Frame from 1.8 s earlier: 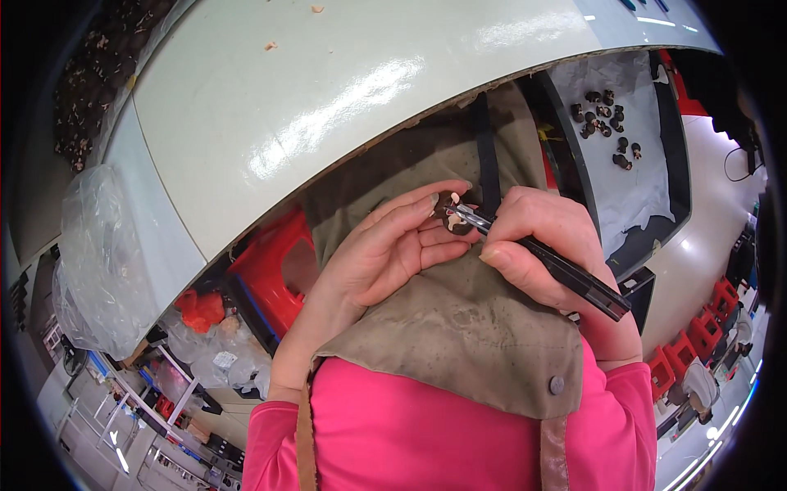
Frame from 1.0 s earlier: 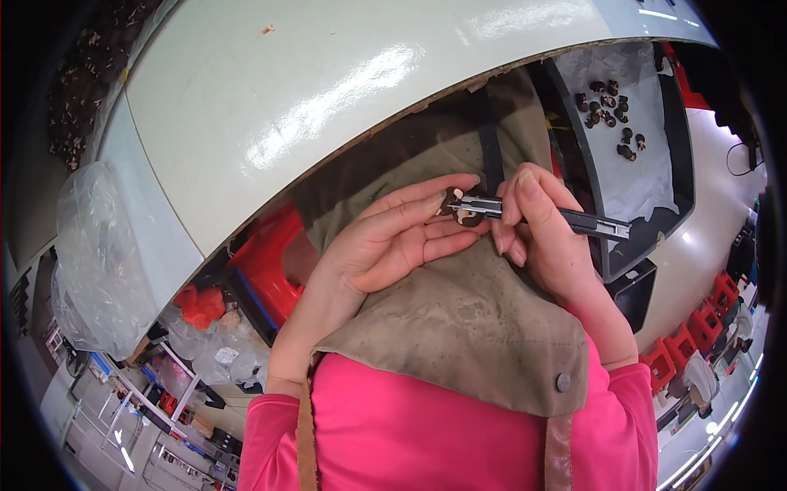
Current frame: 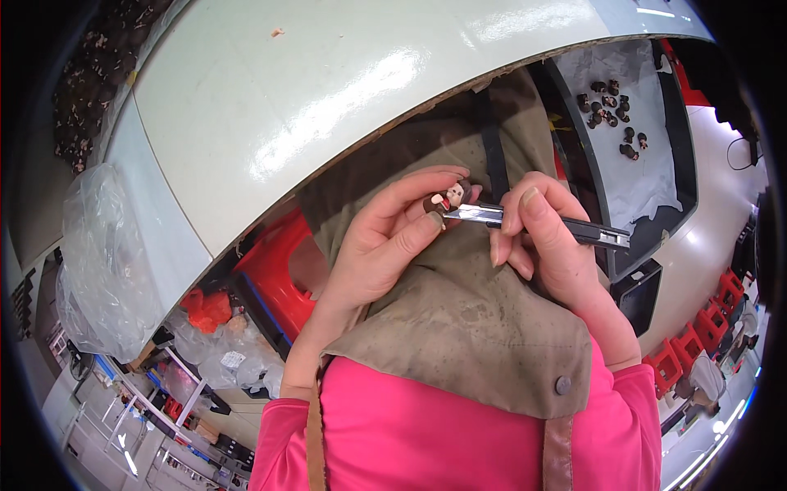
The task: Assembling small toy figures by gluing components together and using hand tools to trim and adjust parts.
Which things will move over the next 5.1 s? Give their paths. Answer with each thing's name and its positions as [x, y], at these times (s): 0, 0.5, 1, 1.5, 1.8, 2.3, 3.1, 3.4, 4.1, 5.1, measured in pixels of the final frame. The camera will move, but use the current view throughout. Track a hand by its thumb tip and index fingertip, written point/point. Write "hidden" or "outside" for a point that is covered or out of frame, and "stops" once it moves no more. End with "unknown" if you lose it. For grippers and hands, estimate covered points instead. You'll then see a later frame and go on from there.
brown monkey toy figure: [450, 199] [431, 206] [440, 217] [440, 216] [446, 222] [434, 216] [430, 219] [430, 223] [411, 211] [404, 214]
black utility knife: [539, 226] [533, 228] [550, 266] [548, 271] [548, 278] [528, 241] [526, 236] [528, 268] [512, 226] [504, 273]
left hand: [437, 220]/[453, 178] [438, 238]/[418, 161] [446, 249]/[435, 179] [446, 250]/[435, 178] [449, 251]/[443, 187] [442, 248]/[429, 181] [437, 250]/[423, 186] [437, 249]/[423, 189] [423, 237]/[401, 180] [417, 240]/[390, 183]
right hand: [524, 191]/[511, 224] [534, 192]/[518, 232] [527, 275]/[517, 269] [507, 279]/[513, 272] [494, 274]/[516, 273] [524, 194]/[510, 248] [511, 183]/[504, 241] [498, 227]/[504, 265] [504, 171]/[492, 227] [482, 260]/[487, 271]

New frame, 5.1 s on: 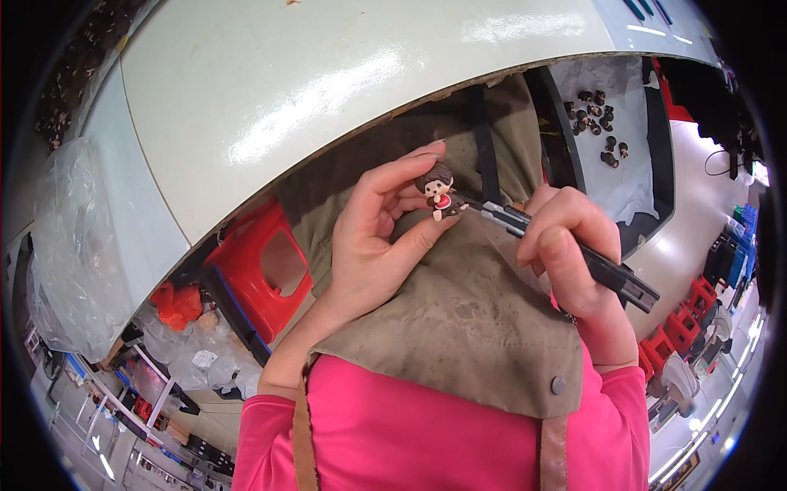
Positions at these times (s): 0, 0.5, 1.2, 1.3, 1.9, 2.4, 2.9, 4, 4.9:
brown monkey toy figure: [438, 193] [434, 194] [438, 191] [439, 189] [433, 190] [402, 178] [399, 184] outside outside
black utility knife: [561, 249] [554, 255] [547, 233] [545, 230] [540, 271] [533, 227] [573, 237] [647, 35] [629, 5]
left hand: [448, 221]/[427, 158] [443, 222]/[425, 161] [444, 220]/[431, 159] [445, 218]/[430, 155] [438, 216]/[423, 162] [418, 204]/[380, 148] [416, 212]/[377, 158] unknown
right hand: [548, 234]/[535, 250] [509, 249]/[512, 253] [527, 187]/[514, 233] [539, 178]/[516, 229] [488, 241]/[499, 251] [513, 194]/[492, 220] [596, 221]/[551, 222] unknown

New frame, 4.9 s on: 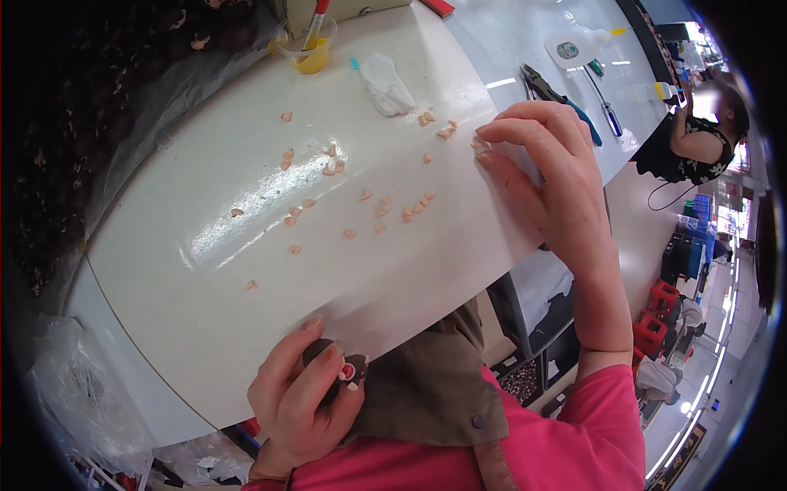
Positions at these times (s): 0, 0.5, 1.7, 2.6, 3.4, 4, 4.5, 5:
brown monkey toy figure: [337, 365] [336, 360] [349, 387] hidden hidden hidden hidden hidden
black utility knife: [556, 179] [550, 162] stops
blue-handled cutting pliers: [553, 98] [553, 98] [553, 98] [653, 189] [544, 232] [515, 242] [507, 238] [508, 239]
tiny peach plastic toy part: [480, 145] [465, 168] [463, 233] stops
left hand: [349, 370]/[329, 351] [348, 363]/[330, 344] [356, 385]/[335, 372] [449, 368]/[483, 346] [440, 324]/[461, 278] [437, 326]/[452, 274] [434, 322]/[436, 286] [437, 324]/[430, 295]
right hand: [505, 159]/[499, 137] [494, 176]/[482, 158] [522, 223]/[518, 198] [642, 223]/[639, 213] [572, 268]/[558, 259] [550, 275]/[547, 258] stops

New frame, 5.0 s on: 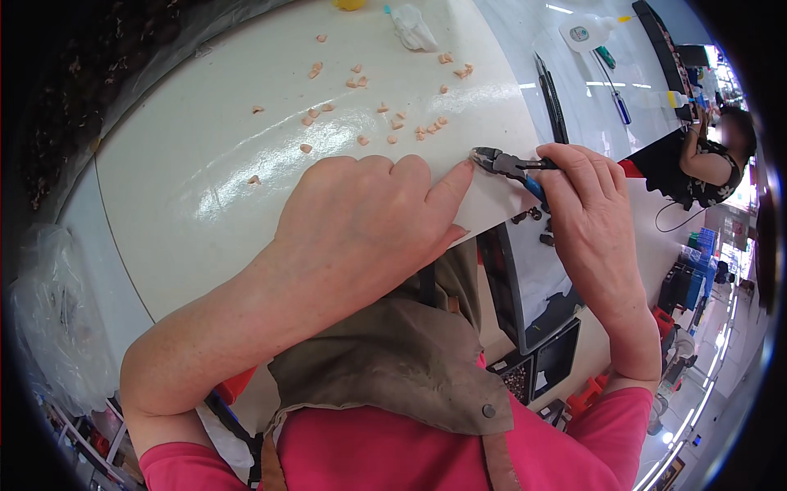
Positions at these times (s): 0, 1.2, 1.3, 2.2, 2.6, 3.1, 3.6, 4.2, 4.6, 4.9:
brown monkey toy figure: hidden [420, 232] [419, 241] [425, 259] [424, 255] [423, 260] [424, 258] [422, 265] [415, 269] [413, 273]
blue-handled cutting pliers: [516, 168] [531, 241] [527, 246] [518, 269] stops
tiny peach plastic toy part: [473, 157] [502, 197] [500, 201] [488, 220] [488, 219] [487, 223] stops
left hand: [441, 227]/[436, 186] [497, 243]/[495, 220] [498, 251]/[494, 233] [481, 257]/[485, 249] [480, 256]/[482, 247] [480, 262]/[478, 249] [478, 263]/[477, 251] [472, 266]/[475, 255] [463, 266]/[468, 256] [458, 273]/[462, 260]
right hand: [560, 196]/[551, 176] [545, 272]/[526, 269] [537, 280]/[521, 273] [531, 307]/[515, 306] [529, 307]/[513, 302] [535, 306]/[516, 303] [535, 310]/[523, 306] [523, 295]/[531, 259] [517, 296]/[505, 261] [515, 295]/[503, 257]

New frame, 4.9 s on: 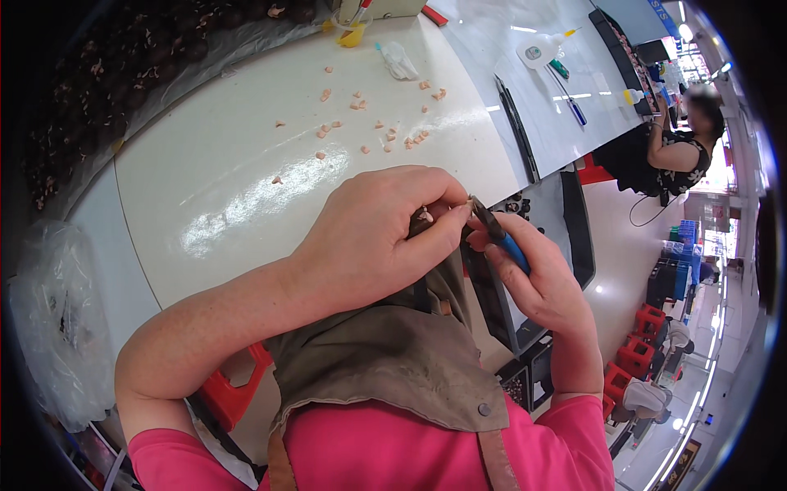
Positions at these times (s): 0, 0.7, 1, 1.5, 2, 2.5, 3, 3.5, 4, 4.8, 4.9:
brown monkey toy figure: [421, 221] [410, 217] [399, 213] [376, 205] [349, 196] [345, 287] [348, 290] [413, 325] [418, 335] [402, 327] [401, 329]
blue-handled cutting pliers: [499, 236] [500, 223] [520, 146] [489, 100] [503, 126] stops
white glue bottle with yellow nozzle: [540, 52] [540, 52] [540, 52] [540, 52] [540, 52] [540, 52] [552, 56] [604, 235] [583, 300] [551, 320] [547, 324]
tiny peach plastic toy part: [470, 203] hidden hidden hidden [431, 182] [411, 192] stops
left hand: [453, 215]/[453, 210] [435, 215]/[433, 208] [428, 211]/[416, 204] [420, 198]/[414, 201] [383, 203]/[383, 166] [349, 292]/[372, 256] [314, 293]/[339, 248] [390, 325]/[406, 277] [400, 329]/[411, 296] [399, 329]/[402, 289] [399, 332]/[402, 289]
right hand: [497, 249]/[483, 221] [479, 234]/[478, 223] [516, 164]/[527, 146] [501, 124]/[521, 107] [476, 192]/[479, 177] [586, 84]/[600, 75] [531, 54]/[535, 52] [578, 273]/[588, 230] [551, 338]/[565, 289] [526, 381]/[537, 317] [529, 385]/[535, 320]

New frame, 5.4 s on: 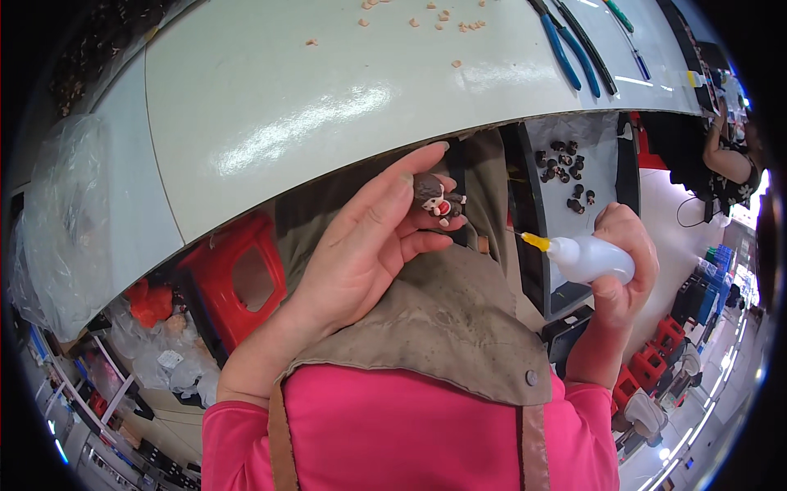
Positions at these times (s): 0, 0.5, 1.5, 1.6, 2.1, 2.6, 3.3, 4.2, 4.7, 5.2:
brown monkey toy figure: [435, 199] [436, 202] [430, 205] [429, 205] [428, 206] [438, 198] [333, 69] [332, 55] [323, 52] [330, 57]
white glue bottle with yellow nozzle: [590, 259] [567, 249] [541, 239] [540, 236] [537, 238] [567, 222] outside outside stops
left hand: [407, 183]/[431, 151] [406, 185]/[432, 167] unknown
right hand: [595, 295]/[592, 243] [547, 279]/[583, 241] [527, 274]/[571, 236] [527, 271]/[571, 234] [529, 269]/[568, 236] [558, 255]/[579, 223] outside [466, 66]/[461, 48] [461, 58]/[462, 47] [445, 59]/[452, 36]

